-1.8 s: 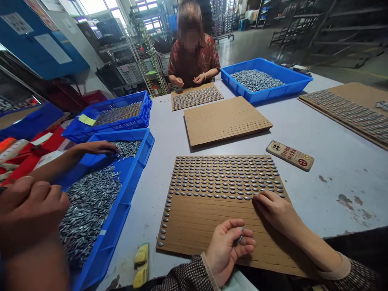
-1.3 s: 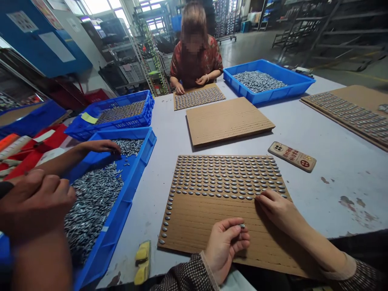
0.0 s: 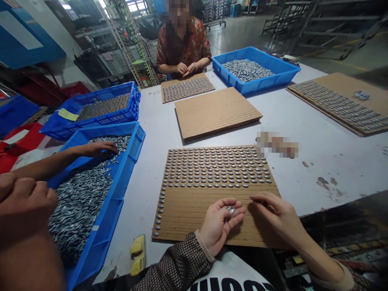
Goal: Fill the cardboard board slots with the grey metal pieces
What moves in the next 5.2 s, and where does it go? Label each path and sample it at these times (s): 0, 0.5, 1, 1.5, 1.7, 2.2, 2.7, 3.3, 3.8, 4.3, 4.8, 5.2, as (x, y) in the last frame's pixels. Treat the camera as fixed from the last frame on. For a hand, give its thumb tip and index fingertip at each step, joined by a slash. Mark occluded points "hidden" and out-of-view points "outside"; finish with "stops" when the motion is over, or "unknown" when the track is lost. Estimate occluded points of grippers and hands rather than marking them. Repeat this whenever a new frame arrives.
small bunch of grey metal pieces: (230, 212) (235, 217) (234, 220) (235, 220) (236, 219) (237, 219) (235, 219) (238, 214) hidden hidden hidden hidden
oval grey metal piece: (251, 197) (250, 186) (251, 185) hidden hidden hidden hidden hidden hidden hidden hidden hidden
oval grey metal piece: hidden hidden hidden (239, 208) (236, 209) (253, 196) (257, 184) hidden hidden hidden hidden hidden
left hand: (236, 215)/(234, 203) (238, 210)/(238, 206) (234, 210)/(233, 206) (240, 209)/(237, 207) (238, 211)/(236, 211) (242, 221)/(241, 208) (241, 218)/(241, 212) (240, 212)/(239, 210) (245, 212)/(249, 210) (249, 226)/(247, 213) (249, 224)/(247, 214) (242, 215)/(241, 211)
right hand: (256, 203)/(252, 200) (257, 188)/(250, 187) (260, 189)/(250, 187) (244, 213)/(240, 209) (244, 214)/(236, 211) (261, 202)/(254, 197) (267, 188)/(257, 187) (256, 207)/(249, 202) (253, 218)/(243, 210) (275, 190)/(268, 187) (273, 187)/(266, 186) (280, 187)/(273, 183)

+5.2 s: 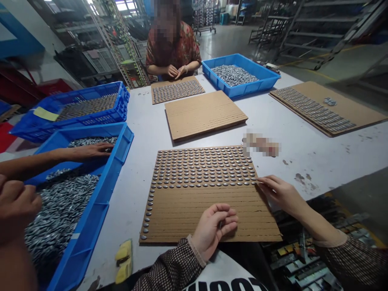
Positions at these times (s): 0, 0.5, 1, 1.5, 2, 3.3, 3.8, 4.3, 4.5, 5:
small bunch of grey metal pieces: hidden (203, 219) (175, 220) (148, 222) (122, 223) hidden hidden hidden hidden hidden
oval grey metal piece: hidden hidden hidden hidden hidden (148, 218) (160, 209) (164, 196) (165, 196) hidden
left hand: (228, 213)/(227, 209) (201, 201)/(206, 200) (164, 217)/(168, 212) (149, 216)/(154, 216) (126, 224)/(127, 211) (143, 218)/(148, 215) (149, 217)/(155, 212) (150, 221)/(154, 217) (149, 221)/(154, 217) (138, 212)/(151, 207)
right hand: (263, 185)/(257, 181) (214, 220)/(203, 211) (173, 219)/(161, 210) (159, 222)/(149, 222) (158, 199)/(156, 200) (152, 221)/(150, 221) (167, 212)/(161, 209) (168, 198)/(166, 197) (169, 199)/(167, 199) (154, 226)/(145, 221)

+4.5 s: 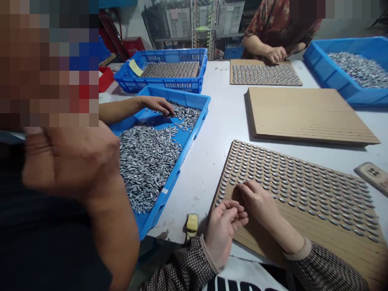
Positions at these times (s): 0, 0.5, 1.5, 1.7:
left hand: (235, 208)/(237, 205) (223, 192)/(234, 193) (232, 201)/(233, 196) (232, 202)/(233, 197)
right hand: (244, 191)/(238, 189) (240, 216)/(231, 206) (253, 194)/(244, 191) (252, 196)/(245, 192)

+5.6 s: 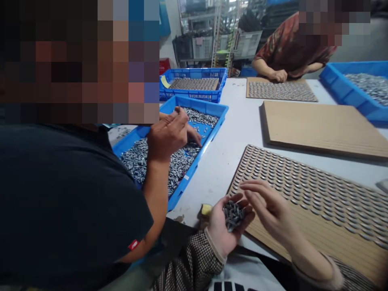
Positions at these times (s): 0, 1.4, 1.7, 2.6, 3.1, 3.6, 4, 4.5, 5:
large handful of grey metal pieces: hidden (261, 221) (261, 222) (266, 220) (272, 220) (272, 217) (268, 216) (269, 216) (275, 218)
right hand: (246, 197)/(239, 194) (275, 196)/(267, 192) (274, 195)/(265, 191) (282, 209)/(271, 203) (285, 208)/(280, 211) (289, 212)/(279, 201) (284, 199)/(275, 195) (284, 198)/(276, 196) (288, 211)/(283, 211)

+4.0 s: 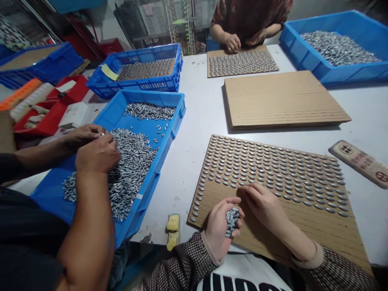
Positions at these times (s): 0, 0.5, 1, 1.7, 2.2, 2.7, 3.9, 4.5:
large handful of grey metal pieces: (232, 220) (231, 220) (235, 224) (239, 221) (239, 222) (237, 222) (238, 219) (241, 222)
left hand: (233, 205)/(237, 200) (233, 200)/(234, 207) (239, 199)/(239, 207) (234, 199)/(244, 207) (239, 205)/(244, 206) (244, 206)/(244, 204) (238, 201)/(245, 202) (241, 203)/(245, 206)
right hand: (247, 193)/(239, 191) (246, 194)/(240, 192) (246, 214)/(242, 213) (251, 213)/(244, 209) (254, 195)/(247, 193) (254, 195)/(248, 192) (267, 205)/(260, 200) (264, 199)/(255, 194)

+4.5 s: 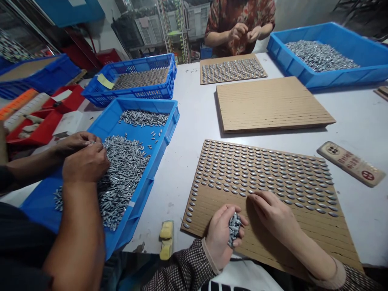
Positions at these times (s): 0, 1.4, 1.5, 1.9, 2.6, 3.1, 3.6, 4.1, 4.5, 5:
large handful of grey metal pieces: (234, 227) (240, 232) (239, 232) (239, 232) (244, 235) (242, 228) (249, 234) stops
oval grey metal piece: hidden hidden hidden hidden hidden hidden hidden hidden (262, 226) (282, 207)
left hand: (234, 207)/(238, 211) (239, 211)/(245, 215) (239, 211)/(246, 215) (238, 210)/(247, 210) (248, 211)/(254, 217) (244, 209)/(252, 209) (255, 215)/(256, 217) (253, 221)/(253, 214) (263, 226)/(255, 224) (252, 216)/(255, 213)
right hand: (257, 203)/(248, 198) (267, 206)/(258, 201) (267, 205)/(258, 200) (266, 206)/(258, 200) (258, 227)/(248, 222) (280, 219)/(272, 213) (277, 206)/(267, 203) (269, 220)/(261, 215) (265, 227)/(262, 231) (291, 216)/(283, 210)

